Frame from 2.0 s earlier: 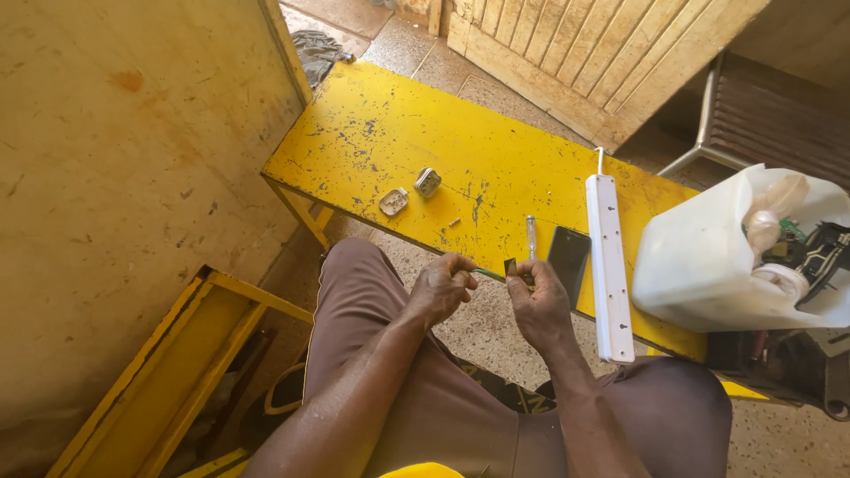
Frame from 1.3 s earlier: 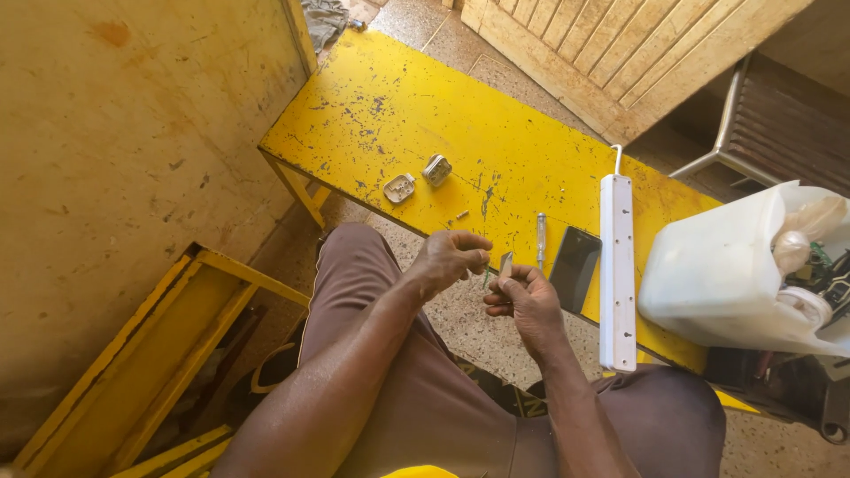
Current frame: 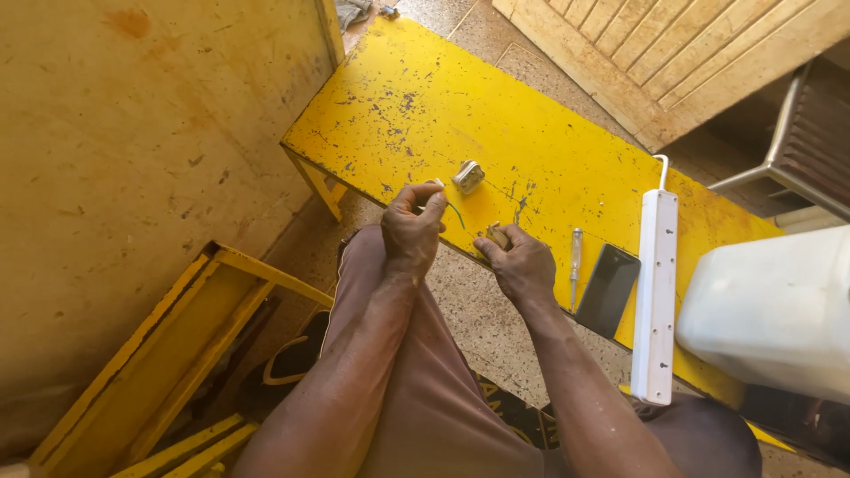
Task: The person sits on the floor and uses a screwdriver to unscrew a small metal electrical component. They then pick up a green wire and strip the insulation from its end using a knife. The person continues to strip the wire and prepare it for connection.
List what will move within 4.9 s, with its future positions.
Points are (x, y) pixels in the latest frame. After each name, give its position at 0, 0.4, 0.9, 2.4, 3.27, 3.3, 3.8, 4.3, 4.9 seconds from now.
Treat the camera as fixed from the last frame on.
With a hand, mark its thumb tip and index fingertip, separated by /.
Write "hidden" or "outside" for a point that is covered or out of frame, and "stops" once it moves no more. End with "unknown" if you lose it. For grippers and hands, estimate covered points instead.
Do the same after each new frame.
short green wire: (456, 211) (451, 211) (484, 242) (499, 249) (501, 249) (500, 250) (497, 249) stops
small knife blade: (498, 236) (497, 211) (510, 208) (504, 237) stops
left hand: (441, 194)/(440, 187) (437, 195)/(438, 187) (480, 230)/(482, 226) (485, 230)/(493, 236) (485, 228)/(491, 237) (486, 229)/(491, 237) stops
right hand: (477, 240)/(488, 240) (482, 215)/(490, 221) (489, 215)/(505, 204) (511, 234)/(503, 230) (512, 237)/(502, 236) (512, 238)/(502, 236) (514, 245)/(504, 240) (518, 241)/(511, 232) (510, 241)/(501, 235)

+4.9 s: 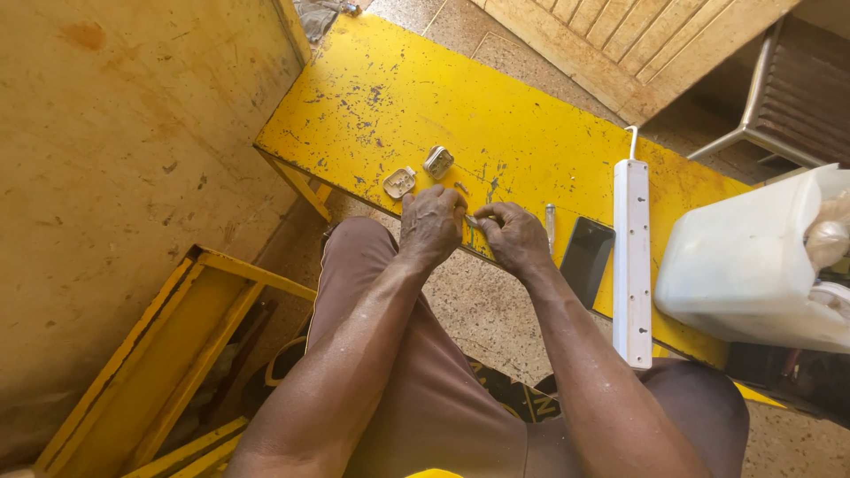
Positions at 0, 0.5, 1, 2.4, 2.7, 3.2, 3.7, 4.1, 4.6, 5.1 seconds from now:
small knife blade: (474, 222) (473, 227) (473, 228) (473, 234) (482, 220) (476, 217) (472, 225) (470, 227) (492, 217) (477, 227)
right hand: (480, 221)/(472, 216) (482, 226)/(473, 221) (483, 228)/(475, 221) (483, 232)/(473, 226) (491, 222)/(485, 213) (484, 220)/(478, 213) (482, 225)/(476, 220) (476, 232)/(472, 225) (494, 223)/(493, 210) (483, 228)/(477, 218)

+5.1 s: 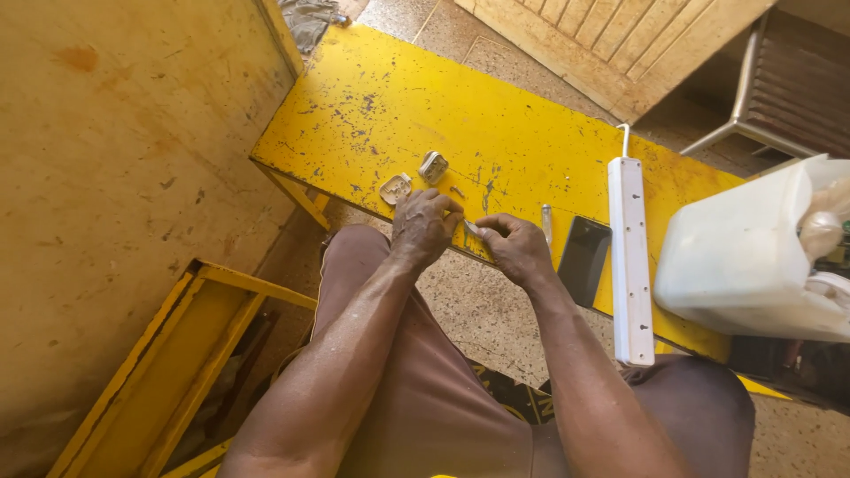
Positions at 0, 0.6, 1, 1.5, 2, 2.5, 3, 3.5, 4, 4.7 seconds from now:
left hand: (459, 218)/(458, 215) (459, 217)/(457, 214) (460, 219)/(457, 214) (458, 219)/(457, 215) (456, 232)/(460, 229) (462, 231)/(460, 228) (459, 229)/(458, 226) (455, 228)/(457, 229) stops

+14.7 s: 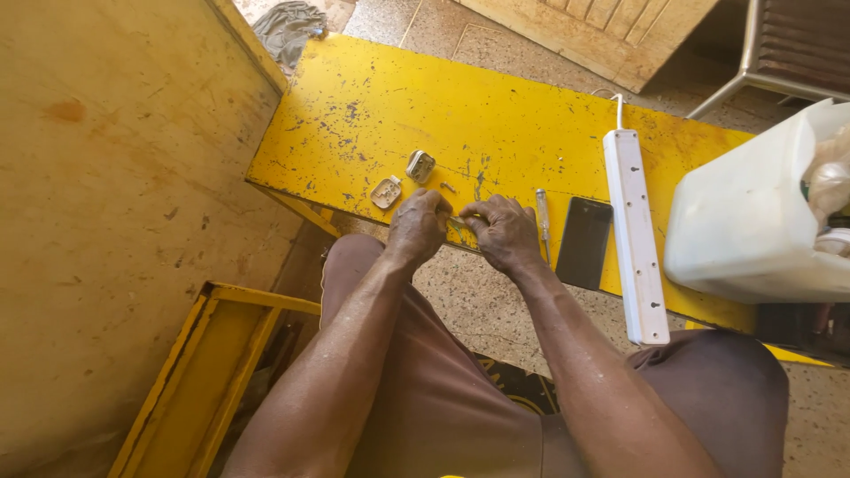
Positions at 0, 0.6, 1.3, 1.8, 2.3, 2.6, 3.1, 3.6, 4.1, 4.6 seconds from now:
short green wire: (456, 226) (457, 228) (456, 232) (452, 227) (458, 231) (475, 258) (477, 275) (489, 290) stops
small knife blade: (461, 222) (462, 221) (462, 233) (464, 228) (493, 226) (517, 265) (513, 287) (516, 289) (549, 292) (535, 297)
left hand: (445, 218)/(451, 217) (447, 221)/(451, 218) (445, 217)/(450, 215) (444, 217)/(448, 215) (445, 225)/(450, 221) (456, 251)/(465, 239) (469, 278)/(477, 265) (482, 295)/(491, 292) (463, 293)/(474, 289) (467, 289)/(481, 281)
right hand: (463, 220)/(460, 219) (471, 218)/(464, 217) (468, 229)/(462, 230) (474, 228)/(466, 224) (500, 238)/(502, 209) (495, 272)/(495, 261) (484, 287)/(481, 276) (501, 297)/(497, 289) (520, 291)/(520, 302) (492, 299)/(491, 286)

